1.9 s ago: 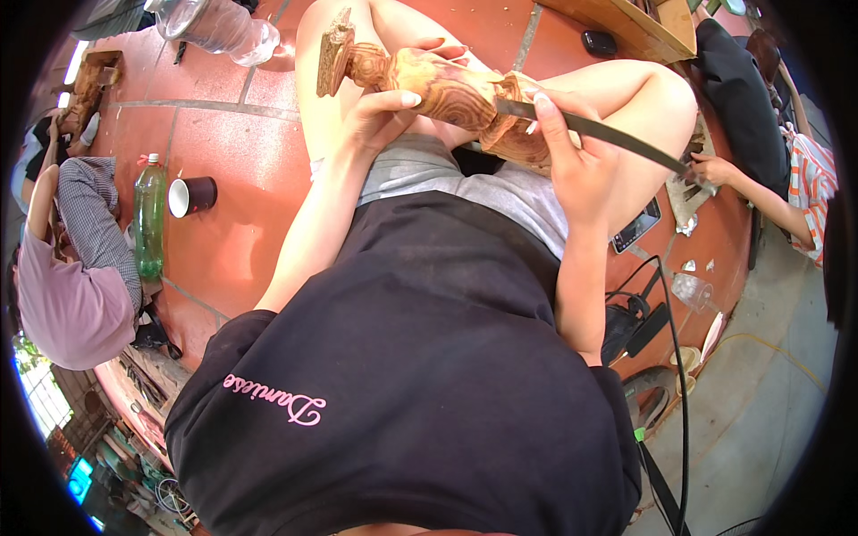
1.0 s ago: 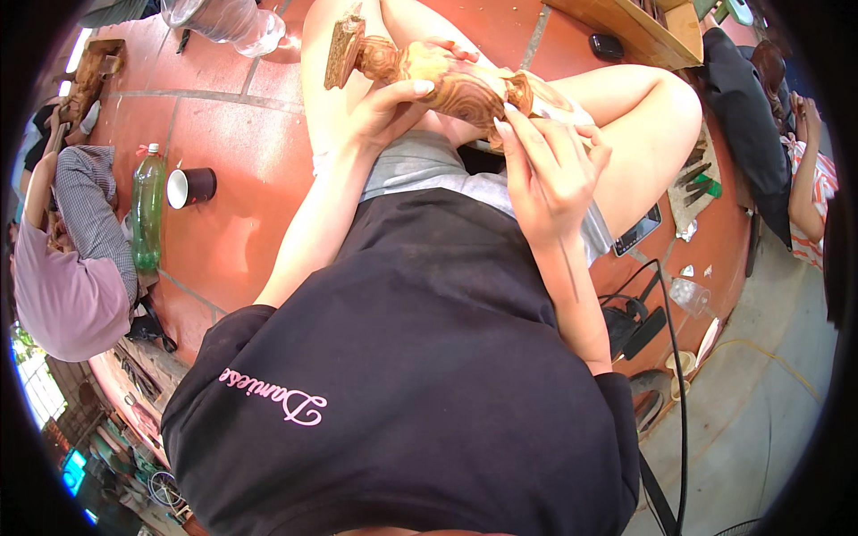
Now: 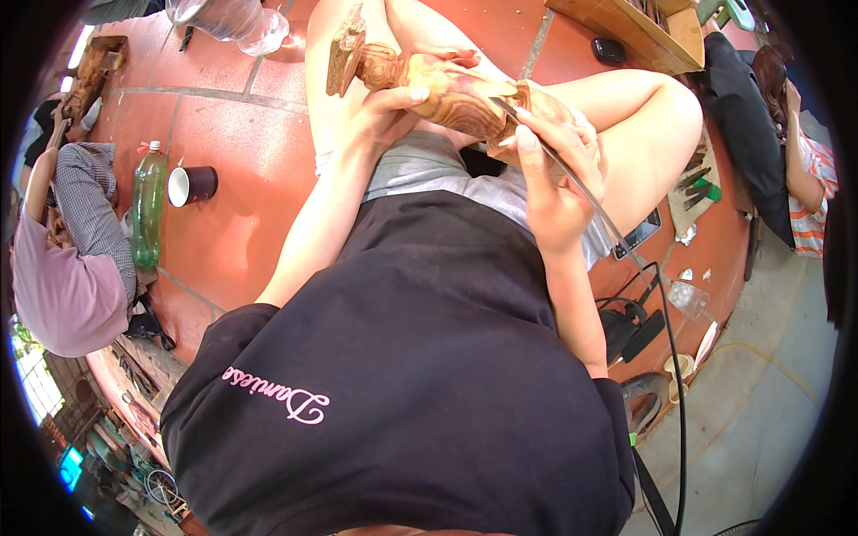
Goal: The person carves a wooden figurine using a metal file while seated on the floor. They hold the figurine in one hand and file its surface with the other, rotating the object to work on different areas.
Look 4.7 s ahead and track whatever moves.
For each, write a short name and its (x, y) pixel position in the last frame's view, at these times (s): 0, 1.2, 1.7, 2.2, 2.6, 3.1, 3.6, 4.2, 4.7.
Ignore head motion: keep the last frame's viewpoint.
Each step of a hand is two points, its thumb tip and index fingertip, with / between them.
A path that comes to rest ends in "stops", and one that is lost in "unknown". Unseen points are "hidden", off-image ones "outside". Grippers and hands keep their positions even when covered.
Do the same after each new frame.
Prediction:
long flat metal file: (579, 181) (650, 152) (647, 126) (630, 110) (623, 113) (627, 117) (632, 129) (633, 136) (628, 105)
left hand: (421, 94)/(458, 51) (402, 105)/(469, 41) (423, 128)/(476, 54) (423, 130)/(471, 59) (424, 136)/(472, 63) (425, 136)/(471, 62) (427, 134)/(472, 63) stops
right hand: (518, 137)/(521, 117) (651, 111)/(637, 79) (618, 81)/(602, 66) (560, 75)/(544, 103) (551, 78)/(536, 104) (561, 79)/(542, 106) (560, 87)/(544, 109) (545, 91)/(541, 110) (516, 111)/(532, 116)

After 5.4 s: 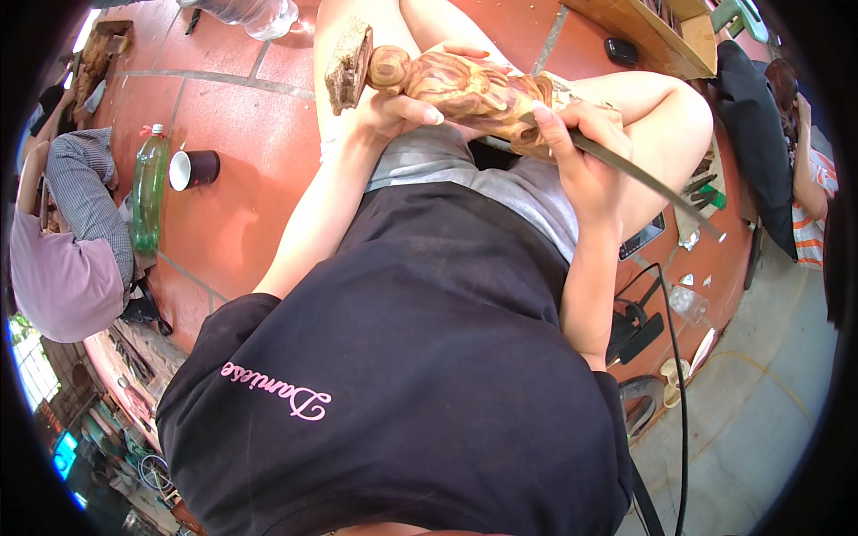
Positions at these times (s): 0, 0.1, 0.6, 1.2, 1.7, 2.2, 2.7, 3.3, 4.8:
long flat metal file: (633, 170) (643, 159) (640, 161) (637, 162) (639, 162) (636, 159) (632, 158) (588, 173) (591, 186)
right hand: (534, 117)/(550, 125) (538, 114)/(552, 125) (533, 114)/(547, 126) (534, 110)/(548, 127) (533, 111)/(548, 126) (540, 106)/(554, 119) (550, 99)/(551, 120) (516, 109)/(523, 96) (508, 105)/(517, 115)

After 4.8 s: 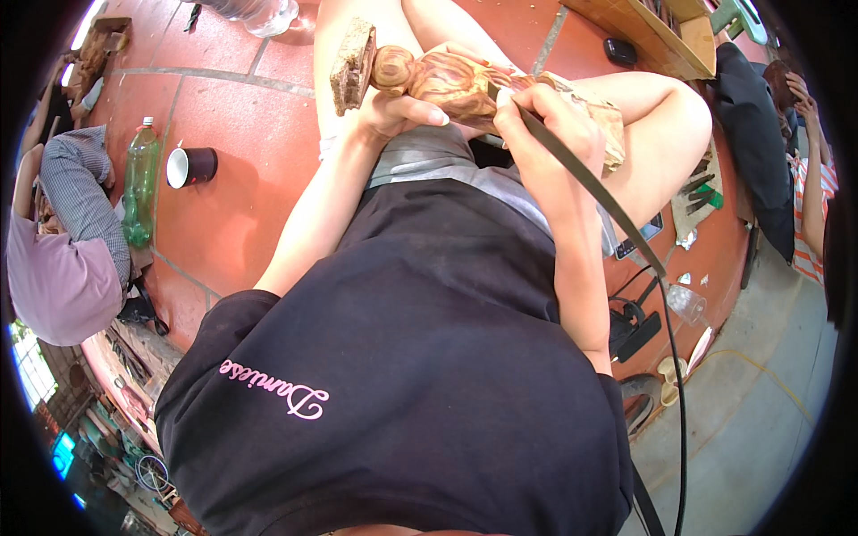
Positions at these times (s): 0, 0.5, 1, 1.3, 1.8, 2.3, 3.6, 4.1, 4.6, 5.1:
long flat metal file: (593, 184) (595, 180) (598, 172) (602, 171) (597, 161) (632, 154) (662, 113) (652, 100) (645, 118) (657, 118)
right hand: (510, 102)/(519, 112) (511, 107)/(525, 120) (514, 105)/(525, 116) (516, 103)/(527, 114) (506, 106)/(517, 114) (563, 90)/(573, 89) (575, 79)/(575, 100) (567, 72)/(568, 89) (558, 78)/(564, 89) (569, 89)/(570, 94)

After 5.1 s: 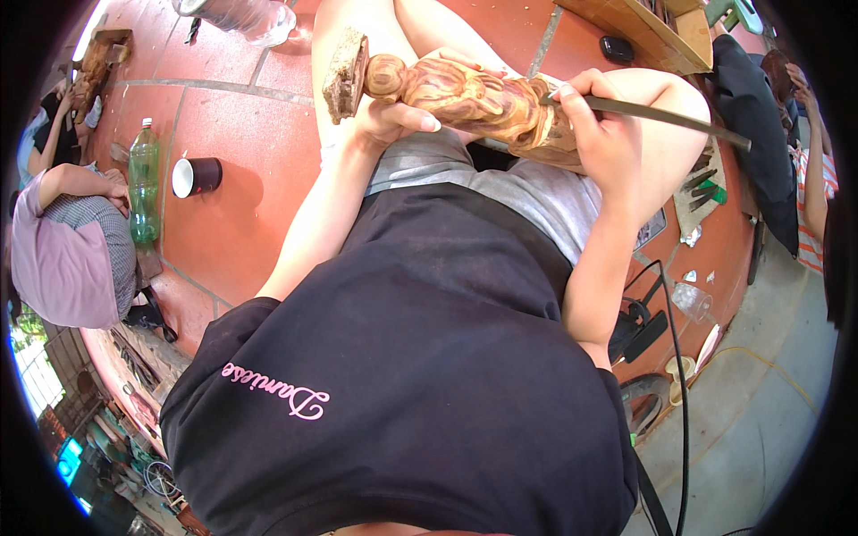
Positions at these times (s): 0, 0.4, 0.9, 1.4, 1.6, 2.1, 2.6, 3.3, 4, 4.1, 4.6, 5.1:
long flat metal file: (650, 114) (645, 115) (672, 157) (705, 256) (691, 244) hidden hidden hidden (654, 114) (583, 85) (563, 64) (549, 67)
left hand: (434, 127)/(474, 64) (430, 123)/(470, 68) (429, 120)/(471, 65) (429, 120)/(472, 64) (429, 120)/(471, 65) (431, 118)/(474, 62) (427, 118)/(469, 64) (430, 118)/(472, 63) (430, 122)/(472, 60) (424, 123)/(458, 69) stops
right hand: (560, 89)/(562, 94) (555, 88)/(554, 92) (630, 107)/(612, 107) (712, 222)/(701, 217) (692, 221)/(683, 224) (669, 208)/(673, 209) (671, 209)/(678, 207) (717, 222)/(721, 215) (625, 59)/(565, 44) (498, 53)/(486, 42) (468, 50)/(473, 53) (466, 48)/(469, 47)

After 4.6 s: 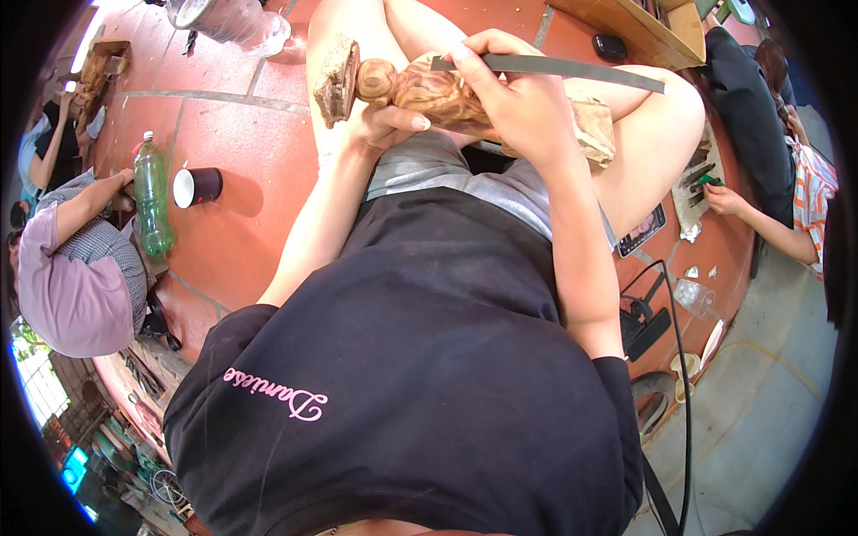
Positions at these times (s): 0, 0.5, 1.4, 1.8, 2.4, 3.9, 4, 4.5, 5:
long flat metal file: (552, 66) (539, 70) (550, 56) (535, 52) (537, 69) (547, 59) (546, 72) (547, 57) (540, 72)
right hand: (457, 57)/(462, 59) (455, 54)/(459, 54) (465, 54)/(458, 63) (465, 61)/(455, 71) (457, 70)/(450, 72) (473, 61)/(466, 77) (468, 59)/(461, 77) (474, 62)/(466, 80) (466, 62)/(456, 80)

